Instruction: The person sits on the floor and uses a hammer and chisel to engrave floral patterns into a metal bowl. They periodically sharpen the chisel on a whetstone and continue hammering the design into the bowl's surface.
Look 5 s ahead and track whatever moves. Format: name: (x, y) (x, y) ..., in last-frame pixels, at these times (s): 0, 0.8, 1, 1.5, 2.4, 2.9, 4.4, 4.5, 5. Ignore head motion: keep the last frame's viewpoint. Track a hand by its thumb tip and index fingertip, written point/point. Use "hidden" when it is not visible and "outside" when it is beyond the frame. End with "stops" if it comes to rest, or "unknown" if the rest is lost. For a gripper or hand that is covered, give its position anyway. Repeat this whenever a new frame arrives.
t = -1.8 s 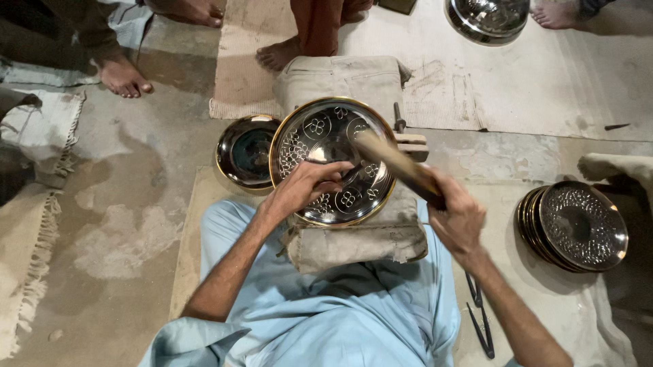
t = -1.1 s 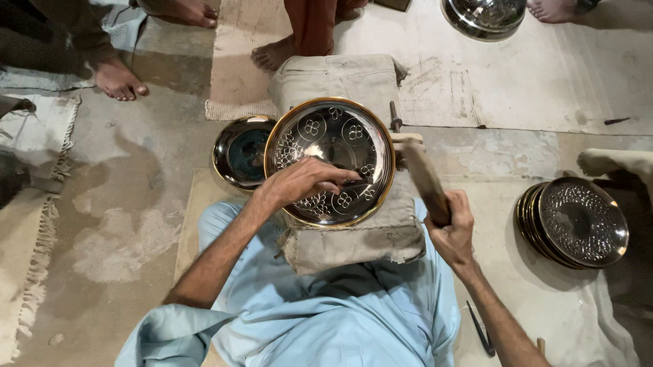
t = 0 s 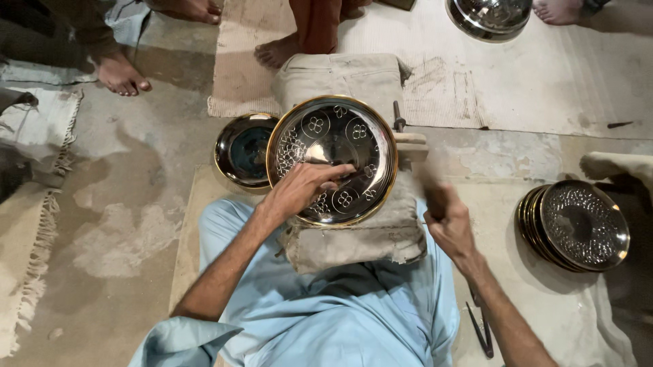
wooden mallet stick: (433, 194) (385, 163) (410, 137) (391, 150) (391, 151) (395, 154) (399, 162) (410, 158) (410, 149)
small metal chisel: (348, 176) (327, 163) (329, 163) (329, 164) (327, 167) (319, 161) (338, 168) (339, 170) (329, 160)
left hand: (330, 186)/(354, 164) (324, 181)/(328, 156) (323, 182)/(326, 155) (327, 185)/(329, 160) (322, 187)/(325, 161) (323, 180)/(319, 154) (328, 186)/(336, 159) (327, 188)/(340, 160) (325, 183)/(327, 155)
right hand: (430, 211)/(432, 186) (422, 190)/(399, 157) (411, 175)/(419, 129) (417, 185)/(409, 144) (421, 176)/(412, 140) (413, 188)/(410, 145) (424, 195)/(418, 153) (425, 194)/(427, 150) (428, 180)/(427, 136)

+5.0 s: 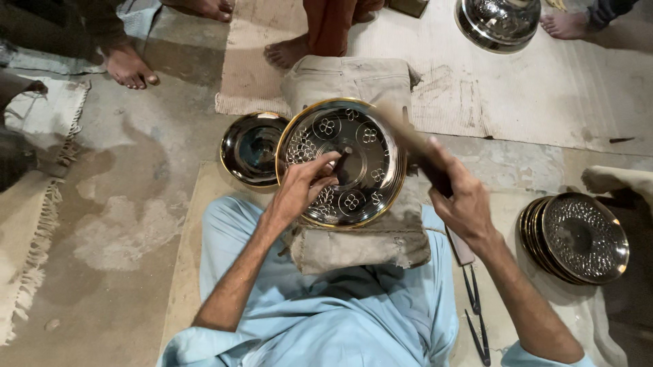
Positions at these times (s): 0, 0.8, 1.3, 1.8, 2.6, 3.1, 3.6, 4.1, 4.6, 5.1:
wooden mallet stick: (420, 153) (407, 143) (415, 163) (414, 175) (411, 141) (410, 159) (463, 177) (444, 171) (435, 174) (435, 173)
small metal chisel: (340, 160) (330, 161) (337, 161) (348, 168) (328, 156) (306, 171) (355, 161) (370, 160) (372, 166) (369, 168)
left hand: (334, 182)/(338, 155) (332, 179)/(328, 149) (334, 180)/(340, 152) (325, 186)/(352, 159) (328, 175)/(323, 147) (319, 175)/(313, 153) (354, 179)/(355, 152) (357, 180)/(370, 153) (360, 182)/(374, 156) (358, 184)/(372, 159)
right hand: (436, 184)/(438, 141) (433, 179)/(424, 134) (442, 187)/(427, 148) (436, 192)/(432, 167) (428, 166)/(423, 126) (440, 183)/(424, 146) (453, 219)/(476, 180) (457, 206)/(467, 165) (452, 199)/(461, 164) (456, 208)/(461, 169)

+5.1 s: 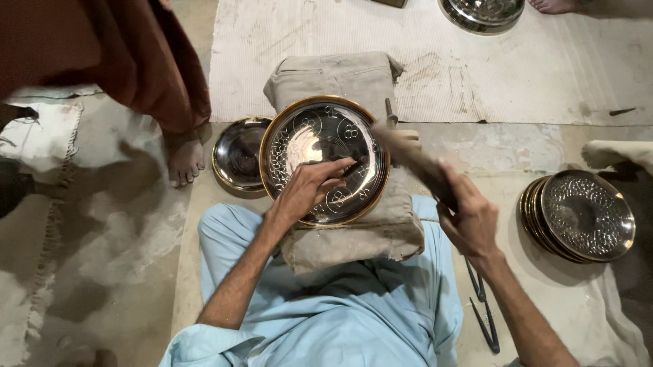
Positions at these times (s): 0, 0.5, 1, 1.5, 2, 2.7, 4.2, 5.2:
engraved gold-rimmed metal bowl with flowers: (324, 161) (324, 161) (324, 161) (324, 161) (324, 161) (324, 161) (324, 161) (349, 167)
wooden mallet stick: (420, 167) (433, 182) (467, 221) (471, 316) (470, 308) (469, 298) stops
small metal chisel: (352, 168) (352, 170) (309, 192) (352, 241) (358, 244) hidden hidden (498, 231)
flat pinkish whetstone: (444, 235) (444, 235) (444, 235) (444, 235) (448, 216) (469, 298) (502, 234) (466, 206)
left hand: (342, 185)/(354, 159) (344, 186)/(353, 159) (318, 206)/(308, 180) (345, 259)/(351, 232) (350, 266)/(355, 239) (398, 244)/(402, 232) (306, 286)/(308, 266) (290, 148)/(289, 158)
right hand: (444, 201)/(444, 162) (445, 203)/(451, 164) (468, 246)/(479, 229) (464, 259)/(466, 241) (458, 203)/(450, 195) (412, 255)/(395, 204) (479, 235)/(491, 217) (484, 248)/(476, 231)

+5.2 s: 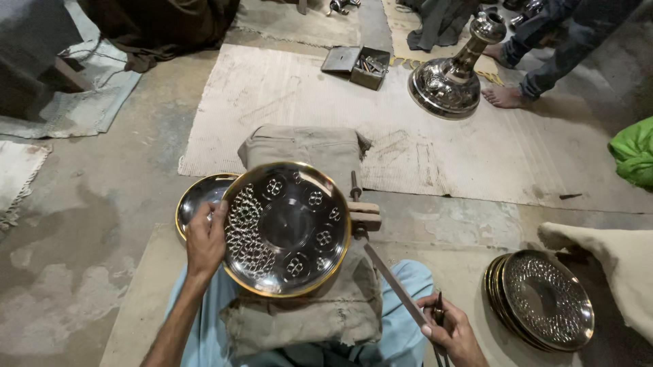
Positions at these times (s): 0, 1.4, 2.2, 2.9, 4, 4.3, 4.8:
engraved gold-rimmed metal bowl with flowers: (286, 228) (290, 145) stops
small metal chisel: (439, 309) (334, 256) (327, 300) (355, 292) (331, 282) (344, 290) (328, 279)
flat pinkish whetstone: (396, 286) (287, 241) stops
left hand: (222, 203)/(223, 212) (263, 218)/(256, 207) (307, 274)/(312, 266) (209, 227)/(209, 225) (252, 242)/(251, 236) stops
right hand: (424, 329)/(419, 307) (318, 275)/(331, 245) (328, 288)/(320, 278) (356, 303)/(350, 291) (342, 296)/(335, 284) (347, 301)/(341, 287) (339, 292)/(333, 280)

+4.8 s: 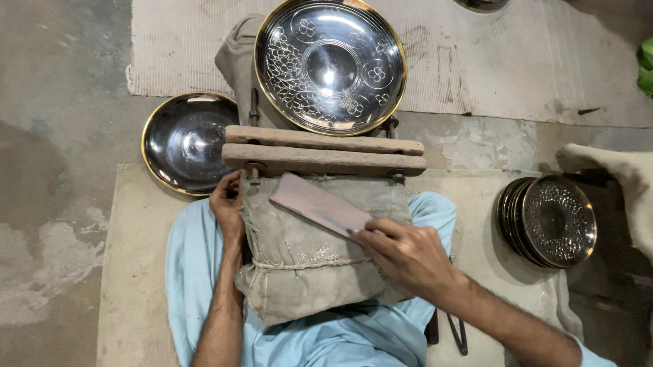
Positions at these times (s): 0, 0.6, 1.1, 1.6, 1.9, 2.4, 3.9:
small metal chisel: (356, 234) (370, 243) (382, 253) (378, 248) (366, 243) (378, 249) (332, 226)
right hand: (370, 249)/(363, 236) (380, 259)/(372, 242) (385, 262)/(379, 247) (383, 262)/(378, 244) (377, 258)/(368, 241) (383, 261)/(376, 243) (348, 240)/(341, 228)

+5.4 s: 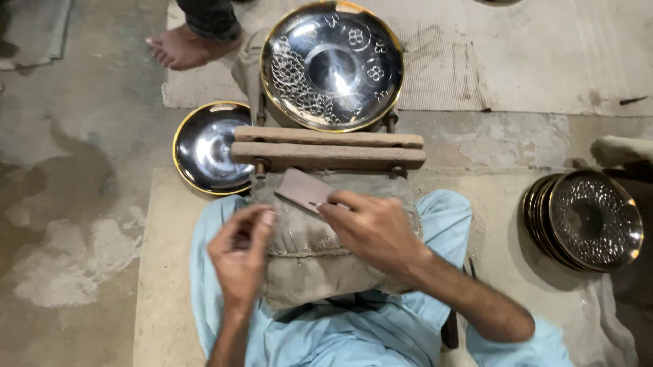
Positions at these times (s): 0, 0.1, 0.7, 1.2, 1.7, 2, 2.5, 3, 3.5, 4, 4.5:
small metal chisel: (318, 207) (354, 221) (360, 241) (357, 243) (359, 262) (360, 262) (361, 264) (406, 237) (398, 236) (387, 229) (365, 222)
left hand: (268, 217)/(268, 207) (290, 222)/(291, 209) (347, 236)/(349, 225) (344, 238)/(348, 226) (347, 241)/(347, 227) (347, 242)/(347, 228) (346, 243)/(346, 229) (242, 191)/(239, 183) (248, 184)/(241, 176) (251, 184)/(248, 177) (252, 185)/(249, 178)
right hand: (327, 219)/(324, 209) (348, 230)/(345, 211) (365, 252)/(358, 234) (364, 252)/(355, 236) (364, 249)/(352, 237) (363, 250)/(351, 237) (363, 252)/(350, 241) (396, 240)/(387, 222) (388, 236)/(383, 226) (376, 229)/(375, 221) (357, 221)/(359, 212)

